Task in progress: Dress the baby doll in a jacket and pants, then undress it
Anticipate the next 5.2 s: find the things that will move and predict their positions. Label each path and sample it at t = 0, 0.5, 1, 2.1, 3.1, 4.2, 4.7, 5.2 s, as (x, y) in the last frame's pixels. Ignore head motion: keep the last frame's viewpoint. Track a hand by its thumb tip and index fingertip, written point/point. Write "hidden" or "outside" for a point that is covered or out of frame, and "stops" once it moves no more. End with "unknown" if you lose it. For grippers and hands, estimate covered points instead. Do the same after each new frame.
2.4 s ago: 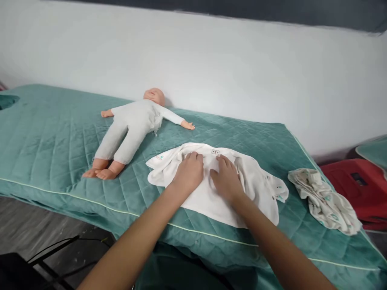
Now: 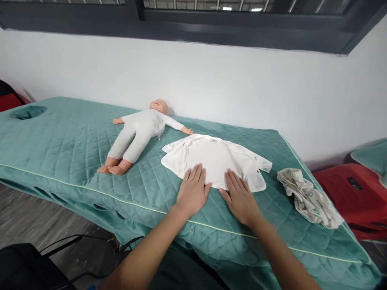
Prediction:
left hand: (211, 182)/(207, 169) (164, 156)/(163, 149) (169, 142)/(171, 140) (171, 137)/(174, 136) (181, 133)/(184, 132) (191, 140)/(191, 138) (183, 134)/(176, 141) (184, 136)/(177, 140)
right hand: (220, 188)/(224, 172) (255, 248)/(246, 232) (226, 180)/(240, 197) (197, 141)/(207, 143) (206, 129)/(210, 141) (256, 151)/(260, 157) (267, 149)/(274, 160) unknown

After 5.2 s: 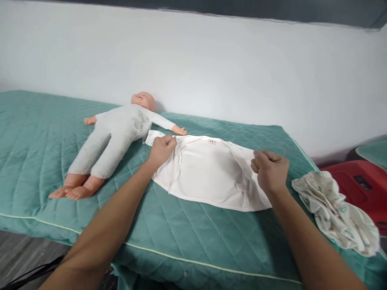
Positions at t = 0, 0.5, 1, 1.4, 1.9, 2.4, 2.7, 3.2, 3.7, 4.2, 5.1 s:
left hand: (174, 138)/(165, 145) (172, 135)/(165, 143) (173, 134)/(168, 142) (196, 138)/(191, 134) (199, 140)/(200, 138) (210, 162)/(203, 150) (213, 174)/(207, 160) (217, 205)/(208, 181) (215, 212)/(210, 188) (221, 206)/(224, 203) (81, 140)/(86, 138)

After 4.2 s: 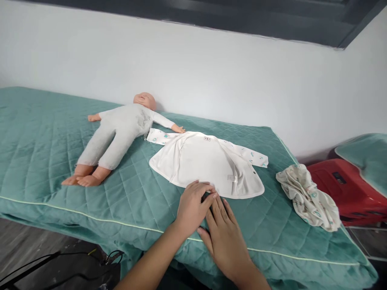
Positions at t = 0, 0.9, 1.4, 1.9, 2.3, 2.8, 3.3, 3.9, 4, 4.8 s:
white patterned baby jacket: (207, 164) (207, 164) (207, 164) (207, 164) (207, 164) (187, 164) (191, 162) (199, 165) stops
baby doll: (127, 122) (127, 122) (133, 118) (204, 136) (214, 147) (210, 152) (218, 153) (230, 155) (229, 155) (226, 155)
left hand: (215, 192)/(217, 191) (90, 135)/(94, 134) (114, 112)/(127, 122) (194, 140)/(197, 139) (191, 146)/(193, 147) (183, 141)/(182, 141) (178, 137)/(179, 139) (170, 136)/(172, 136) (170, 135)/(171, 136) (174, 140)/(169, 140)
right hand: (199, 226)/(201, 198) (151, 108)/(163, 99) unknown

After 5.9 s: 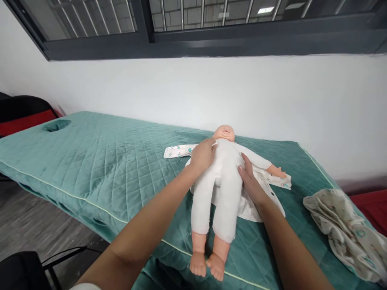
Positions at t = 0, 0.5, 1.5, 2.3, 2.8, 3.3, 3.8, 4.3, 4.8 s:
white patterned baby jacket: (245, 193) (242, 194) (244, 189) (211, 167) (211, 168) (210, 167) (213, 168) (213, 168) (246, 187)
left hand: (214, 145)/(216, 145) (224, 155)/(222, 154) (242, 153)/(243, 149) (188, 165)/(189, 161) (176, 155)/(169, 147) (172, 154)/(169, 147) (191, 152)/(196, 146) (266, 160)/(266, 158) (258, 158)/(259, 155)

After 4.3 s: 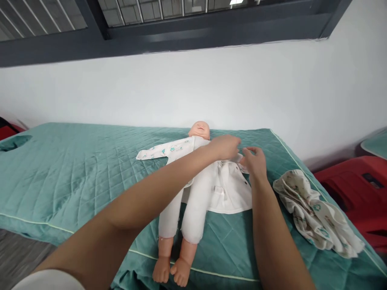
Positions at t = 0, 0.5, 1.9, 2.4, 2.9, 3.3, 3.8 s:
white patterned baby jacket: (221, 181) (220, 180) hidden (219, 170) (195, 163) (188, 170) (185, 163)
baby doll: (195, 164) (193, 163) (187, 164) stops
left hand: (235, 150)/(237, 148) (231, 149)/(232, 146) (222, 159)/(219, 159) (222, 160)/(220, 157) unknown

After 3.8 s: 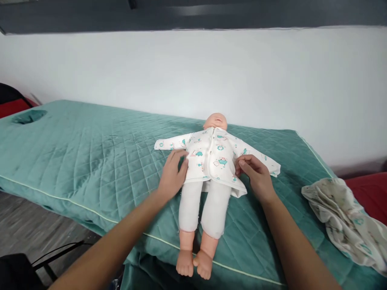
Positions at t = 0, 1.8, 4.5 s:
white patterned baby jacket: (212, 157) (214, 159) (222, 148)
left hand: (186, 159)/(190, 153) (186, 158)/(189, 157) (171, 134)/(163, 128)

